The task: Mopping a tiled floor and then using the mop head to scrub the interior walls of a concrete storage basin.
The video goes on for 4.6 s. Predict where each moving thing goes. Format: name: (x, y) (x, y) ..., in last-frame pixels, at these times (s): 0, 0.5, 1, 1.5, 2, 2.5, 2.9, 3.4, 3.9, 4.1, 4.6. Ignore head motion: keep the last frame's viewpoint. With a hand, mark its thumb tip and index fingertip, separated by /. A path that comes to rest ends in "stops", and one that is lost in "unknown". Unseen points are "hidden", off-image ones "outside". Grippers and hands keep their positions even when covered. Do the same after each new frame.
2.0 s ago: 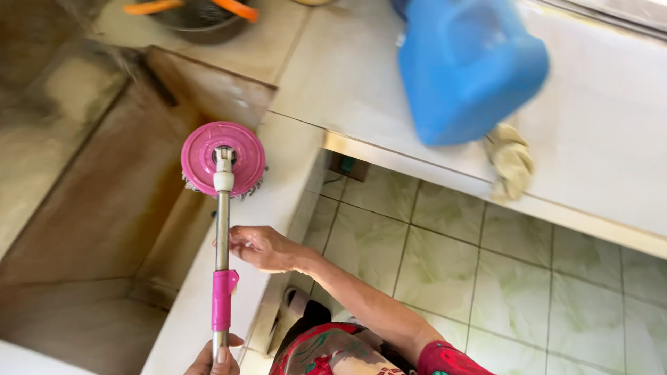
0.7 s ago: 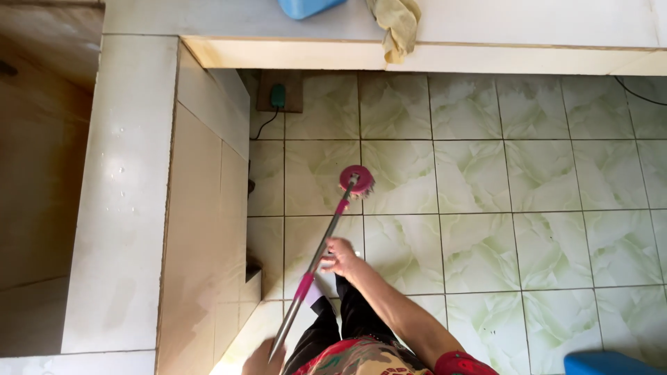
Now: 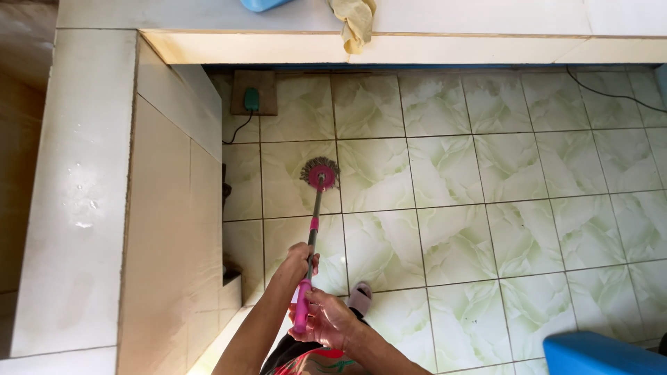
pink spin mop with metal handle: (315, 223) (354, 200) (340, 133) (343, 180) (328, 120) (340, 156) (338, 134) (355, 140) (372, 185) (376, 166) (395, 145)
left hand: (312, 251)/(314, 252) (375, 240)/(367, 231) (352, 168)/(346, 166) (366, 232)/(350, 221) (341, 159)/(332, 154) (352, 203)/(343, 193) (350, 178)/(337, 167) (357, 182)/(351, 173) (377, 235)/(365, 220) (377, 211)/(366, 196) (399, 197)/(390, 188)
right hand: (306, 291)/(300, 293) (386, 258)/(379, 251) (362, 173)/(359, 169) (377, 249)/(371, 240) (351, 165)/(348, 159) (361, 206)/(355, 201) (359, 180)/(356, 180) (361, 190)/(356, 189) (377, 259)/(378, 251) (379, 223)/(377, 219) (401, 202)/(398, 197)

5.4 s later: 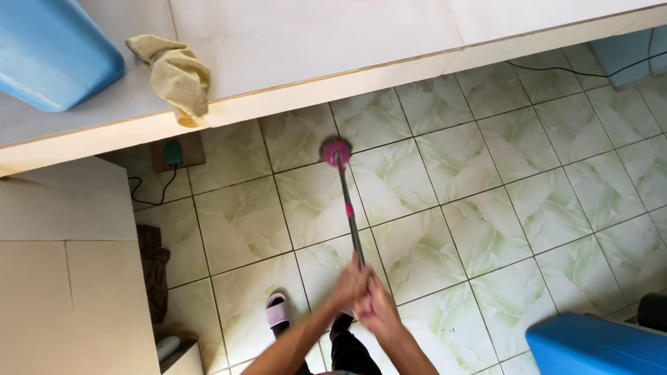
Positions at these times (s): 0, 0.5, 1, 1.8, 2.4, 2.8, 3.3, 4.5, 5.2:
pink spin mop with metal handle: (349, 209) (372, 204) (371, 262) (305, 267) (295, 286) (257, 257) (234, 307) (208, 293) (215, 303)
left hand: (371, 271)/(369, 271) (391, 255)/(380, 247) (427, 320)/(402, 316) (356, 308)/(343, 310) (356, 333)/(348, 327) (304, 286)/(304, 286) (292, 328)/(288, 331) (267, 309)/(261, 310) (277, 320)/(277, 319)
right hand: (372, 275)/(366, 268) (390, 258)/(385, 260) (436, 335)/(421, 328) (360, 321)/(348, 321) (343, 345)/(343, 362) (301, 306)/(300, 316) (295, 342)/(288, 348) (255, 333)/(258, 342) (266, 348)/(261, 353)

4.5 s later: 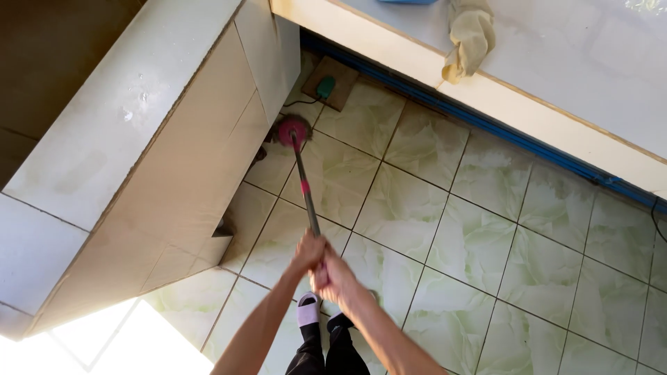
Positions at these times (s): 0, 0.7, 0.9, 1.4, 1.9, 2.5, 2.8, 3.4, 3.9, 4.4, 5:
pink spin mop with metal handle: (305, 186) (303, 198) (303, 220) (301, 215) (291, 194) (296, 293) (280, 264) (282, 289) (317, 344) (299, 314) outside
left hand: (325, 239)/(316, 237) (322, 254)/(320, 255) (321, 280)/(318, 280) (325, 282)/(327, 280) (319, 244)/(313, 243) (341, 346)/(333, 343) (323, 300)/(317, 302) (327, 310)/(321, 310) outside (345, 337)/(325, 321) outside
right hand: (322, 240)/(321, 247) (321, 257)/(316, 257) (322, 296)/(318, 283) (325, 284)/(319, 280) (312, 247)/(315, 263) (344, 370)/(337, 365) (323, 329)/(319, 340) (337, 336)/(327, 331) outside outside/(347, 373) outside

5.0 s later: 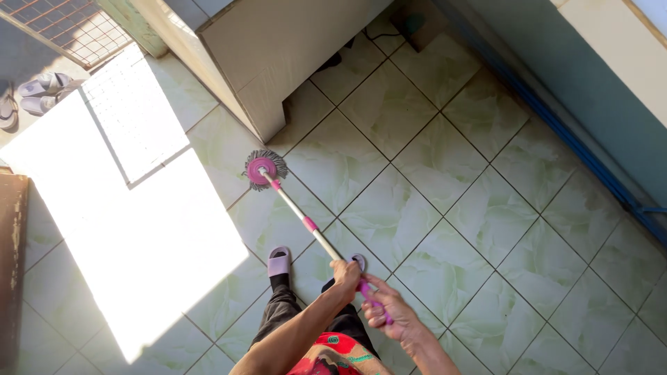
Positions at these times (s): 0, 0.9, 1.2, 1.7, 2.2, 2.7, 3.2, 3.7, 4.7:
pink spin mop with metal handle: (310, 223) (232, 205) (260, 185) (251, 202) (280, 156) (234, 211) (321, 176) (309, 185) (343, 210)
left hand: (353, 263)/(345, 264) (195, 268)/(208, 270) (250, 234)/(250, 239) (214, 251)/(216, 264) (245, 191)/(241, 199) (162, 231)/(170, 239) (275, 198)/(277, 210) (252, 222)/(260, 224) (281, 230)/(272, 237)
right hand: (367, 296)/(361, 278) (236, 236)/(237, 240) (253, 218)/(254, 223) (225, 241)/(233, 240) (254, 186)/(278, 185) (189, 229)/(183, 236) (297, 195)/(298, 199) (278, 203)/(283, 206) (294, 223)/(291, 227)

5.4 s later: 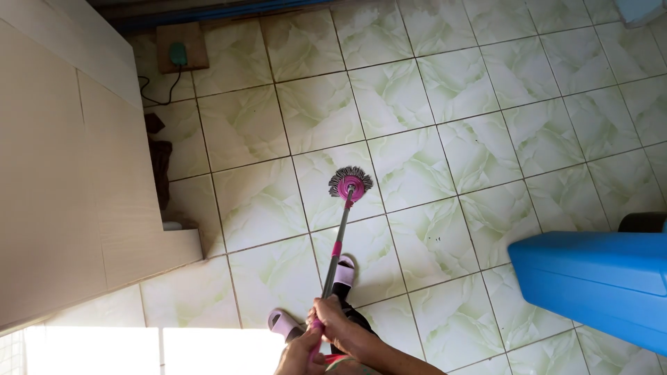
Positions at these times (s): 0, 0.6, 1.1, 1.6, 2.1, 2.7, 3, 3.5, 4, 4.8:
pink spin mop with metal handle: (337, 248) (371, 180) (284, 226) (336, 211) (375, 190) (311, 231) (311, 246) (301, 241) (285, 176) (297, 161)
left hand: (316, 326)/(318, 331) (357, 234)/(359, 239) (293, 304)/(295, 303) (351, 281)/(351, 285) (372, 245)/(372, 247) (335, 296)/(341, 296) (346, 297)/(348, 301) (331, 279)/(336, 286) (311, 222)/(309, 229) (319, 208)/(313, 211)
right hand: (312, 299)/(314, 303) (362, 211)/(363, 213) (291, 269)/(295, 255) (337, 250)/(339, 243) (365, 223)/(371, 220) (320, 265)/(322, 266) (351, 295)/(345, 282) (331, 292)/(328, 293) (308, 236)/(307, 221) (317, 216)/(309, 212)

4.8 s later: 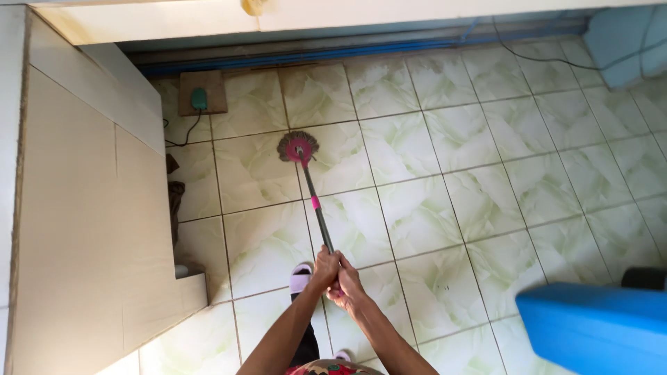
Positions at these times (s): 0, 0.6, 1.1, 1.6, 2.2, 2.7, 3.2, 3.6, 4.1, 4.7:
pink spin mop with metal handle: (315, 202) (366, 290) (362, 169) (380, 202) (432, 290) (424, 185) (439, 187) (453, 205) (429, 129) (332, 144)
left hand: (337, 248)/(330, 250) (382, 352)/(376, 352) (366, 210)/(360, 211) (394, 258)/(382, 249) (453, 348)/(438, 336) (431, 231)/(424, 232) (460, 244)/(439, 230) (489, 259)/(465, 246) (447, 180)/(450, 191) (360, 186)/(356, 191)
right hand: (338, 258)/(329, 253) (380, 365)/(375, 353) (367, 209)/(361, 214) (398, 258)/(387, 265) (454, 362)/(450, 346) (430, 233)/(427, 231) (469, 246)/(462, 243) (488, 270)/(480, 262) (447, 177)/(443, 173) (370, 195)/(361, 182)

